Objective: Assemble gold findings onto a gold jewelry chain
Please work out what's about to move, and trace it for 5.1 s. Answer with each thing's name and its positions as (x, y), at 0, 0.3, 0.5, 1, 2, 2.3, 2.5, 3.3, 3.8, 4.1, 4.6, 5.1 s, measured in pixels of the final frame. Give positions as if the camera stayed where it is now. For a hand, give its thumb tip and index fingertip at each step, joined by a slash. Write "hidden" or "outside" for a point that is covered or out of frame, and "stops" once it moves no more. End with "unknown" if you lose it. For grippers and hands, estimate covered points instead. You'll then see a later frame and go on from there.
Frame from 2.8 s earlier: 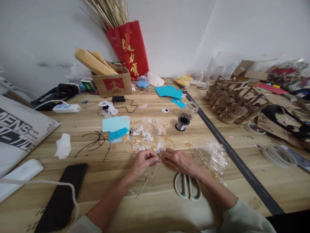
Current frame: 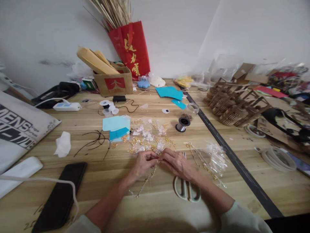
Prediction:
left hand: (161, 162)/(158, 161) (162, 163)/(159, 165) (163, 164)/(160, 166) (160, 157)/(158, 159) (160, 160)/(157, 160) (160, 160)/(157, 160) (160, 160)/(157, 160) (158, 156)/(157, 159) stops
right hand: (162, 162)/(160, 163) (162, 162)/(159, 162) (161, 162)/(159, 162) (162, 160)/(160, 159) (160, 162)/(159, 163) (161, 162)/(158, 162) (161, 162)/(157, 163) (158, 157)/(157, 158) (159, 155)/(159, 158) (159, 155)/(160, 158) (160, 154)/(161, 158) (163, 157)/(161, 160)

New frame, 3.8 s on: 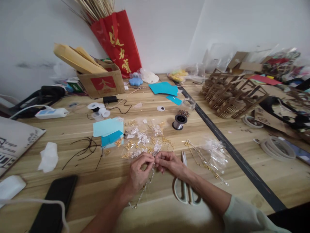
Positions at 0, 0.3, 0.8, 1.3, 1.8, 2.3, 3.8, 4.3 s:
left hand: (154, 160)/(155, 166) (154, 161)/(156, 166) (153, 160)/(153, 161) (153, 159)/(152, 160) (155, 163)/(155, 165) (158, 166)/(155, 164) (156, 162)/(155, 166) (156, 162)/(155, 165)
right hand: (155, 161)/(156, 164) (155, 160)/(157, 163) (156, 159)/(158, 163) (160, 162)/(159, 165) (157, 171)/(153, 169) (158, 168)/(155, 167) (156, 163)/(156, 166) (156, 163)/(156, 166)

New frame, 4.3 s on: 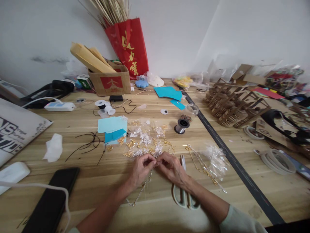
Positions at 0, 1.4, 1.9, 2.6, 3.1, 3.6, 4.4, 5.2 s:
left hand: (157, 161)/(156, 165) (155, 163)/(158, 168) (156, 166)/(159, 171) (155, 163)/(156, 167) (154, 163)/(156, 166) (156, 164)/(157, 166) (157, 163)/(157, 167) (153, 161)/(153, 165)

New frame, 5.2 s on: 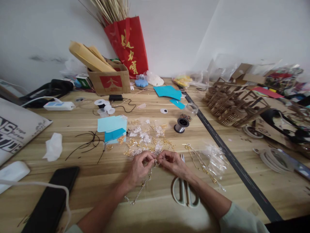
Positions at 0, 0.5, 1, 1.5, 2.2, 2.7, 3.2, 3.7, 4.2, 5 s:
left hand: (153, 160)/(153, 164) (152, 158)/(152, 162) (153, 157)/(152, 160) (152, 157)/(152, 162) (154, 158)/(153, 162) (155, 159)/(154, 163) (155, 159)/(153, 162) (157, 159)/(155, 162) (161, 167)/(158, 164) (159, 166)/(158, 168)

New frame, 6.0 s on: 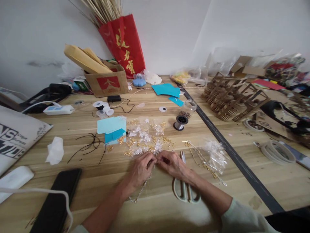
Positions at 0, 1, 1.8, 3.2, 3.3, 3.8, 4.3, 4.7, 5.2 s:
left hand: (155, 160)/(156, 165) (155, 158)/(154, 165) (154, 155)/(155, 158) (158, 161)/(153, 158) (156, 161)/(153, 158) (151, 159)/(156, 158) (152, 157)/(151, 159) stops

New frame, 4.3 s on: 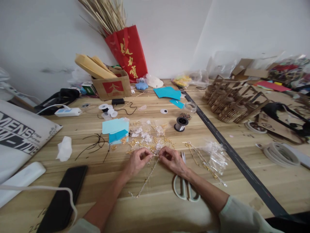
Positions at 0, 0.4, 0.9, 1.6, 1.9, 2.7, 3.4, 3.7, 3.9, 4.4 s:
left hand: (153, 156)/(152, 158) (153, 154)/(151, 156) (154, 154)/(151, 156) (157, 165)/(160, 160) (158, 167)/(161, 162) (154, 174)/(164, 161) (153, 164)/(163, 158) (153, 159)/(157, 158) (154, 162)/(156, 161) (154, 160)/(153, 164)
right hand: (160, 157)/(160, 157) (160, 158)/(160, 158) (160, 155)/(160, 158) (161, 154)/(159, 157) (161, 154)/(160, 158) (168, 171)/(161, 171) (168, 177)/(164, 178) (167, 170)/(164, 172) (163, 166)/(160, 166) (161, 172)/(162, 175)

